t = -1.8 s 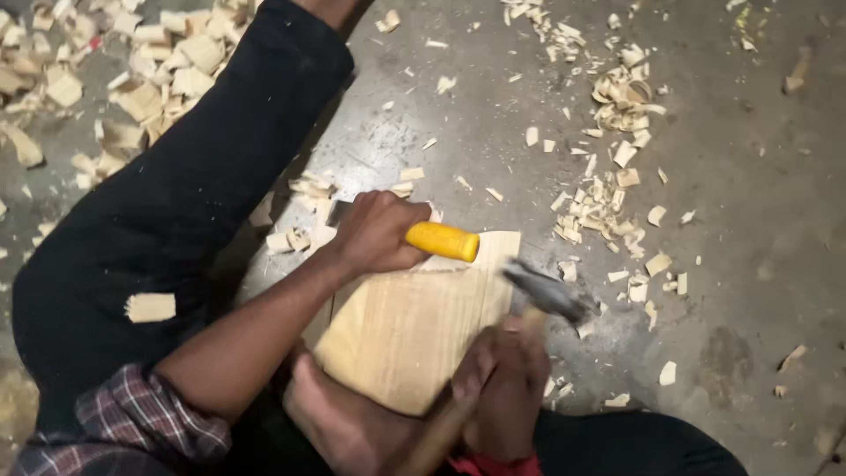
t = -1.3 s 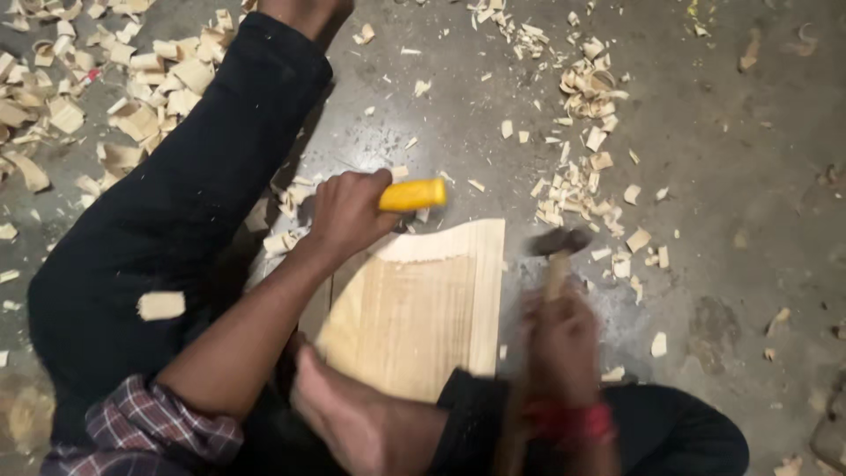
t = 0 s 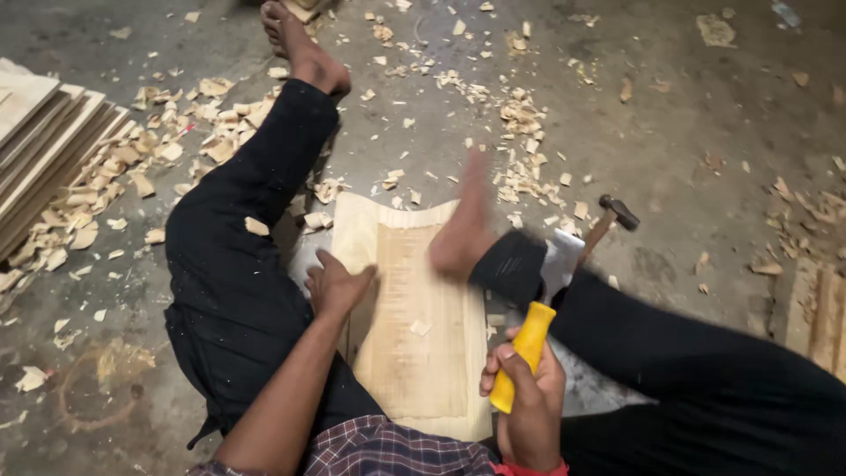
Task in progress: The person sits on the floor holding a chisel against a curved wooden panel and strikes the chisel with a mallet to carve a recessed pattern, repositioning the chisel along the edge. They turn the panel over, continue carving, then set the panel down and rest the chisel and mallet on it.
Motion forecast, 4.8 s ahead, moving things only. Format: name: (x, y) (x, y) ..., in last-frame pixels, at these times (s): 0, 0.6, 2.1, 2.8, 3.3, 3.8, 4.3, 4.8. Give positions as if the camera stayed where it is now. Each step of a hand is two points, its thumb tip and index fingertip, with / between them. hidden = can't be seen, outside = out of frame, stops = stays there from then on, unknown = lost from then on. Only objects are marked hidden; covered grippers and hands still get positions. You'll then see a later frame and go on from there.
yellow-handled chisel: (538, 317) (556, 333) (557, 332) (553, 255) (541, 251) (529, 246) (520, 309) (556, 306)
curved wooden panel with darker carved recess: (412, 317) (430, 253) (435, 190) (237, 26) outside outside outside hidden
pale curved wooden panel with knot and groove: (19, 99) (19, 99) (19, 99) (19, 99) (19, 99) outside outside outside
left hand: (379, 272)/(320, 249) (431, 215)/(393, 152) (357, 272)/(340, 243) (232, 74)/(226, 63) (426, 56)/(422, 55) (292, 49)/(277, 48) (349, 73)/(340, 71) (345, 51)/(331, 49)
right hand: (505, 348)/(508, 332) (521, 357)/(525, 345) (527, 355)/(535, 346) (593, 160)/(613, 159) (608, 174)/(627, 175) (592, 159)/(610, 157) (552, 235)/(565, 232) (527, 332)/(531, 321)

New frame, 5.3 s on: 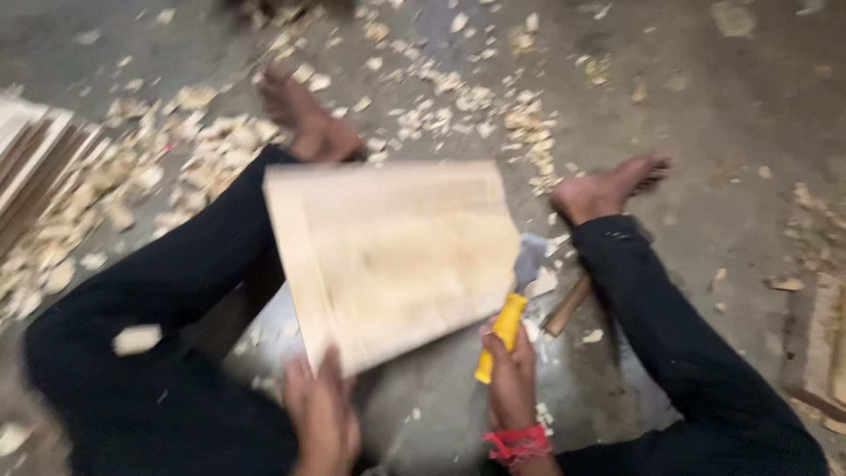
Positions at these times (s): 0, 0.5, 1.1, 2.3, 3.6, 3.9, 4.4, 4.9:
yellow-handled chisel: (513, 307) (499, 293) (515, 282) (502, 259) (528, 340) (516, 347) (489, 385) (555, 316)
wooden-handled hammer: (575, 297) (575, 297) (575, 297) (575, 297) (575, 297) (575, 297) (575, 297) (695, 326)
pale curved wooden panel with knot and groove: (394, 258) (436, 294) (414, 328) (412, 309) (413, 332) (408, 319) stops
left hand: (331, 351)/(314, 342) (412, 298)/(389, 269) (361, 351)/(353, 284) (434, 265)/(422, 210) (442, 290)/(426, 244) (477, 364)/(506, 305) (481, 395)/(488, 372) (550, 323)/(555, 308)
right hand: (483, 328)/(491, 312) (476, 326)/(492, 316) (499, 323)/(515, 302) (486, 283)/(480, 287) (510, 354)/(512, 330) (514, 382)/(516, 343) (581, 313)/(614, 319) (695, 343)/(688, 352)

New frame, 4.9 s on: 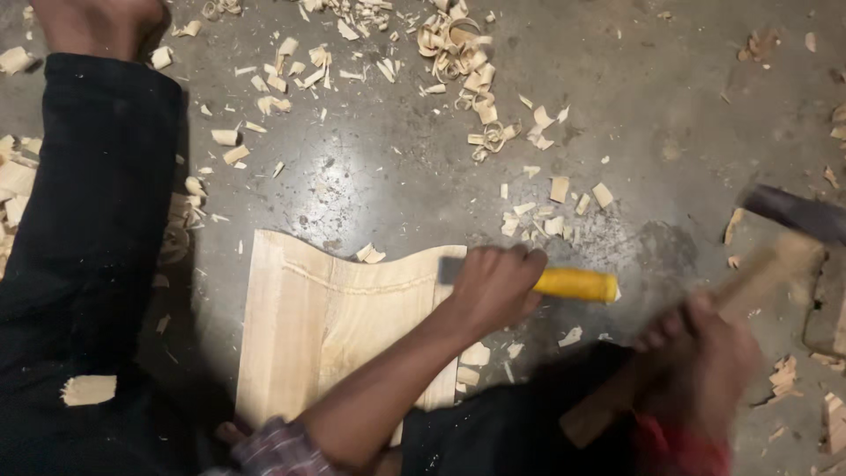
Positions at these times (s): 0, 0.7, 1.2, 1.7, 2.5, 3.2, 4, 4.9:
yellow-handled chisel: (531, 279) (525, 252) (521, 246) (527, 242) (519, 237) (512, 237) (500, 229) (488, 228)
wooden-handled hammer: (701, 324) (751, 377) (690, 347) (750, 343) (709, 342) (664, 326) (754, 314) (746, 302)
left hand: (526, 287)/(530, 269) (532, 258)/(523, 246) (536, 253)/(521, 241) (538, 250)/(525, 237) (530, 246)/(517, 233) (523, 245)/(509, 230) (515, 237)/(500, 225) (509, 240)/(489, 226)
right hand: (698, 298)/(689, 308) (740, 373)/(736, 355) (671, 345)/(671, 321) (745, 312)/(742, 292) (709, 333)/(691, 359) (669, 309)/(649, 320) (740, 287)/(717, 289) (776, 260)/(752, 270)

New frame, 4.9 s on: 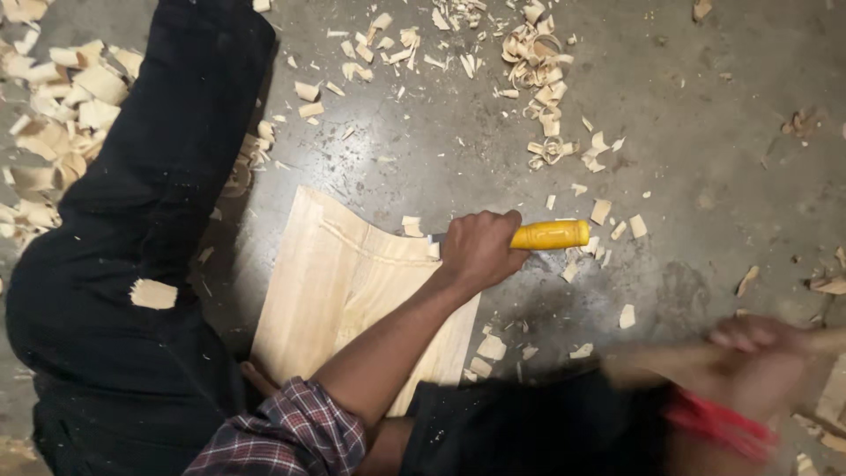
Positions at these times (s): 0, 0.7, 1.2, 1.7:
yellow-handled chisel: (512, 238) (476, 250) (469, 247) (433, 258)
wooden-handled hammer: (747, 353) (588, 397) (470, 343) (459, 325)
left hand: (529, 253)/(513, 236) (489, 260)/(481, 247) (472, 262)/(474, 242) (418, 283)/(435, 249)
right hand: (776, 322)/(753, 328) (589, 370)/(571, 383) (481, 312)/(481, 309) (543, 334)/(548, 314)

